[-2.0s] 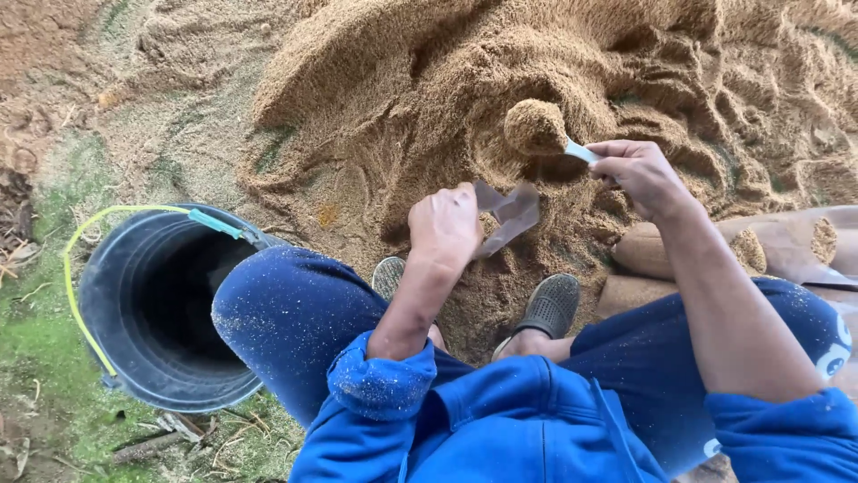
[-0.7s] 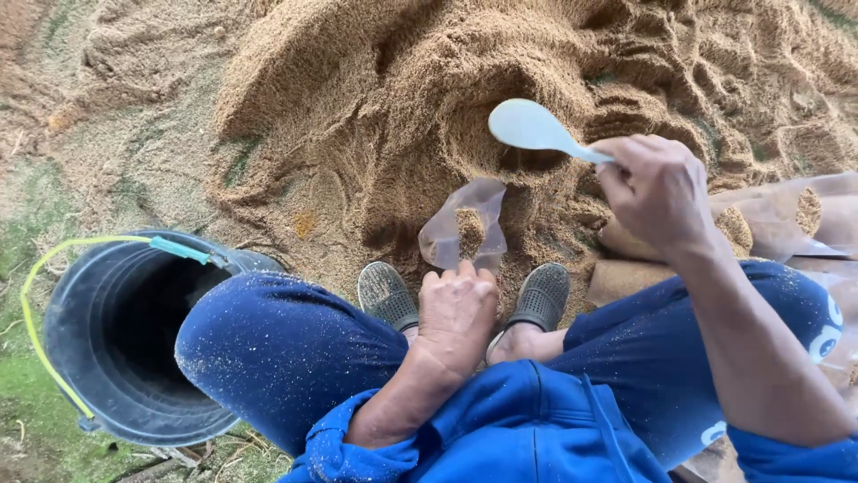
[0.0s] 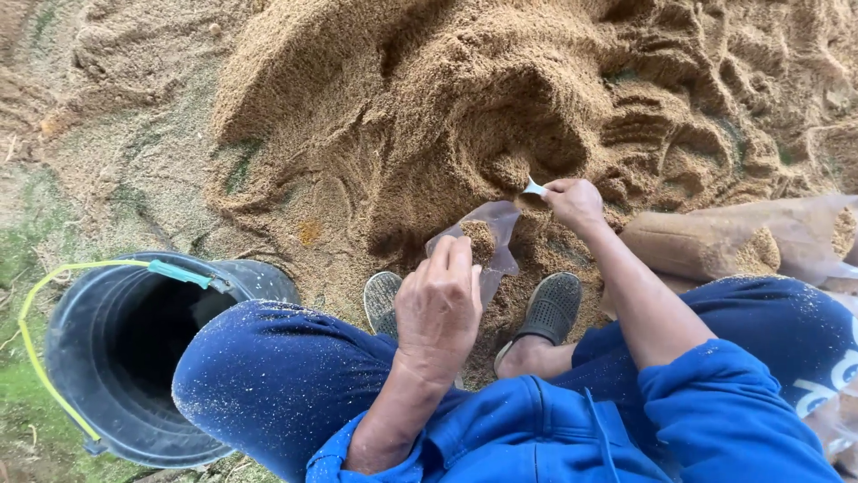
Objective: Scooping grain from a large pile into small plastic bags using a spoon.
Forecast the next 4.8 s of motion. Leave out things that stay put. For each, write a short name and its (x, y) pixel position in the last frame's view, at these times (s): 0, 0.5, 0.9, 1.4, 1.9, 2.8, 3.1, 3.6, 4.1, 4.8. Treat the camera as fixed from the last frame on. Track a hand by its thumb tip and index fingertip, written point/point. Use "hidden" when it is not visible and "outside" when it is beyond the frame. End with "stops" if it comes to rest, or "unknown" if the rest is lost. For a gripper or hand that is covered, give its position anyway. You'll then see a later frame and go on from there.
pale blue plastic spoon: (530, 185) (522, 177) (546, 161) (552, 201) (543, 165) (526, 166) (519, 170) (556, 163) (488, 225) (587, 169)
small clear plastic bag: (483, 241) (480, 243) (474, 244) (471, 246) (470, 244) (470, 241) (467, 243) (469, 242) (474, 252) (465, 246)
left hand: (470, 265)/(463, 239) (471, 260)/(443, 240) (458, 258)/(444, 262) (440, 246)/(430, 254) (431, 259)/(431, 263) (429, 249)/(427, 259) (427, 247)/(427, 258) (430, 247)/(428, 252) (436, 250)/(434, 258) (428, 256)/(426, 262)
right hand: (541, 196)/(540, 193) (540, 192)/(538, 183) (577, 177)/(572, 167) (599, 215)/(586, 204) (616, 186)/(606, 188) (531, 177)/(528, 166) (538, 186)/(533, 174) (591, 183)/(575, 167) (534, 239)/(519, 235) (611, 184)/(609, 185)

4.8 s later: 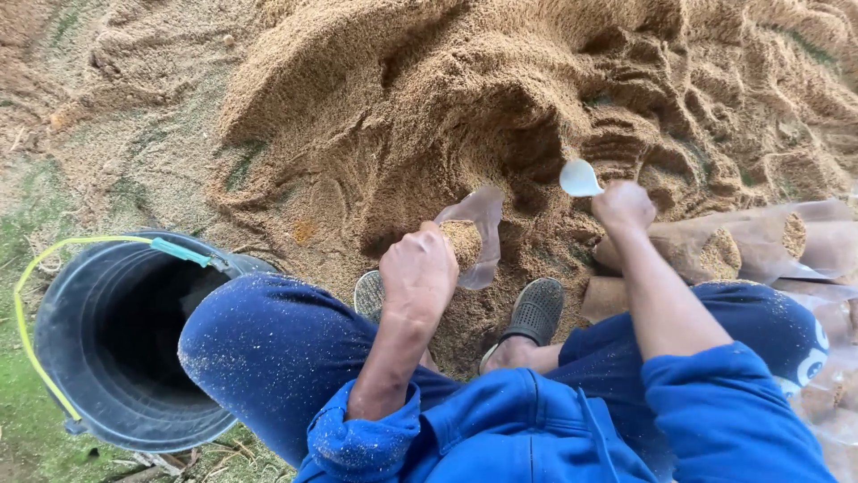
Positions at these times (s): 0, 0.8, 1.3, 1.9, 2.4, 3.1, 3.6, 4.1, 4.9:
pale blue plastic spoon: (583, 181) (519, 194) (560, 172) (493, 222) (573, 150) (588, 144) (588, 145) (576, 141) (511, 185)
small clear plastic bag: (471, 239) (473, 240) (473, 237) (472, 239) (488, 238) (499, 241) (499, 244) (491, 235) (483, 246)
left hand: (436, 245)/(432, 252) (435, 245)/(434, 255) (430, 240)/(429, 247) (436, 238)/(428, 248) (483, 213)/(475, 183) (502, 168)/(509, 168) (496, 190)/(497, 207) (484, 161)/(436, 126) (457, 239)/(435, 241)
right hand: (605, 196)/(603, 198) (530, 209)/(526, 199) (592, 190)/(582, 178) (540, 237)/(533, 239) (607, 195)/(601, 184) (620, 189)/(615, 179) (618, 191)/(616, 181) (605, 184)/(601, 175) (517, 203)/(515, 192)

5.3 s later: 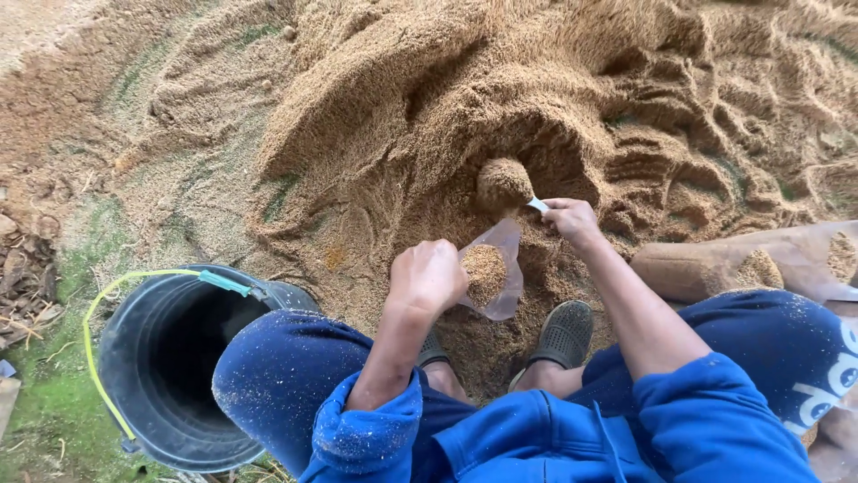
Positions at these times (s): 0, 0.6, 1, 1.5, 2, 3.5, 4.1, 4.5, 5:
pale blue plastic spoon: (528, 199) (554, 211) (510, 224) (561, 198) (518, 225) (530, 202) (589, 174) (528, 190) (537, 181)
small clear plastic bag: (489, 271) (481, 270) (485, 266) (483, 266) (488, 268) (479, 263) (487, 254) stops
left hand: (454, 272)/(444, 276) (447, 260)/(443, 264) (449, 255)/(443, 255) (447, 261)/(439, 266) (448, 269)/(442, 274) (453, 257)/(443, 262) (446, 263)/(442, 264) (449, 267)/(442, 272) (446, 263)/(440, 265)
right hand: (544, 216)/(542, 205) (597, 233)/(583, 215) (558, 242)/(557, 243) (587, 214)/(579, 209) (520, 238)/(518, 224) (584, 223)/(586, 224) (612, 200)/(605, 193) (539, 202)/(534, 193) (561, 198)/(553, 186)

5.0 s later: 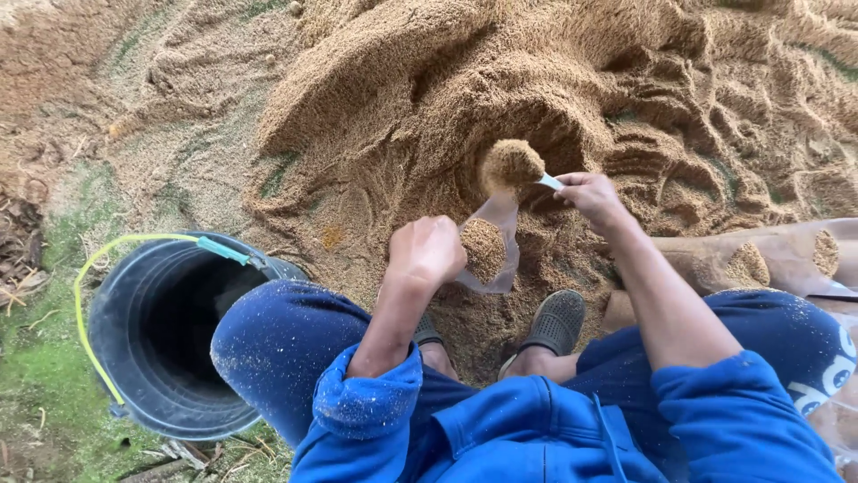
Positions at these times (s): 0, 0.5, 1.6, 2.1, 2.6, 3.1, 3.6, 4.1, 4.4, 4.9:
pale blue plastic spoon: (536, 176) (555, 193) (494, 262) (482, 261) (577, 190) (632, 195) (591, 206) (539, 200) (550, 185) (566, 196)
small clear plastic bag: (487, 247) (484, 247) (491, 241) (489, 247) (499, 254) (499, 256) (504, 256) (497, 257) (496, 258) (499, 251)
right hand: (560, 194)/(552, 182) (593, 217)/(583, 200) (530, 263)/(527, 269) (517, 259)/(514, 266) (626, 201)/(620, 197) (641, 209)/(648, 217) (591, 213)/(593, 201) (550, 216)/(548, 198) (570, 205)/(559, 185) (603, 224)/(584, 201)

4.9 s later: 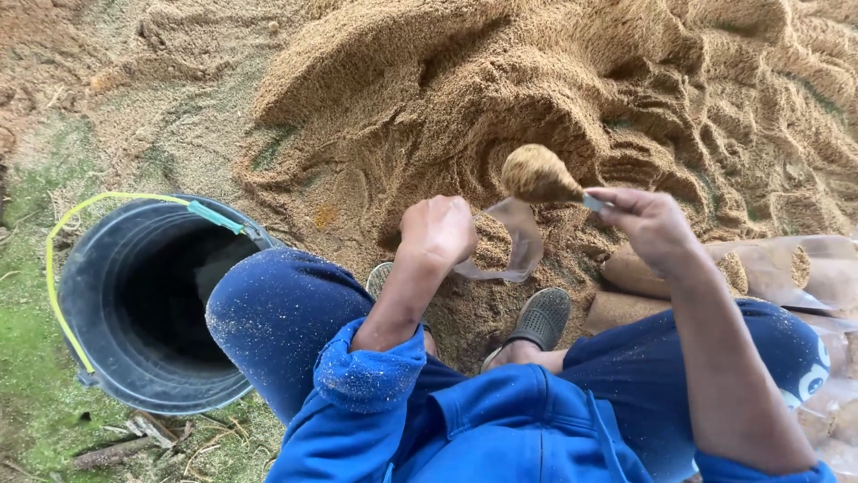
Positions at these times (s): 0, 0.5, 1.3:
pale blue plastic spoon: (568, 190) (540, 217) (598, 174)
right hand: (602, 220)/(585, 197) (595, 240)/(576, 233) (619, 206)/(613, 196)

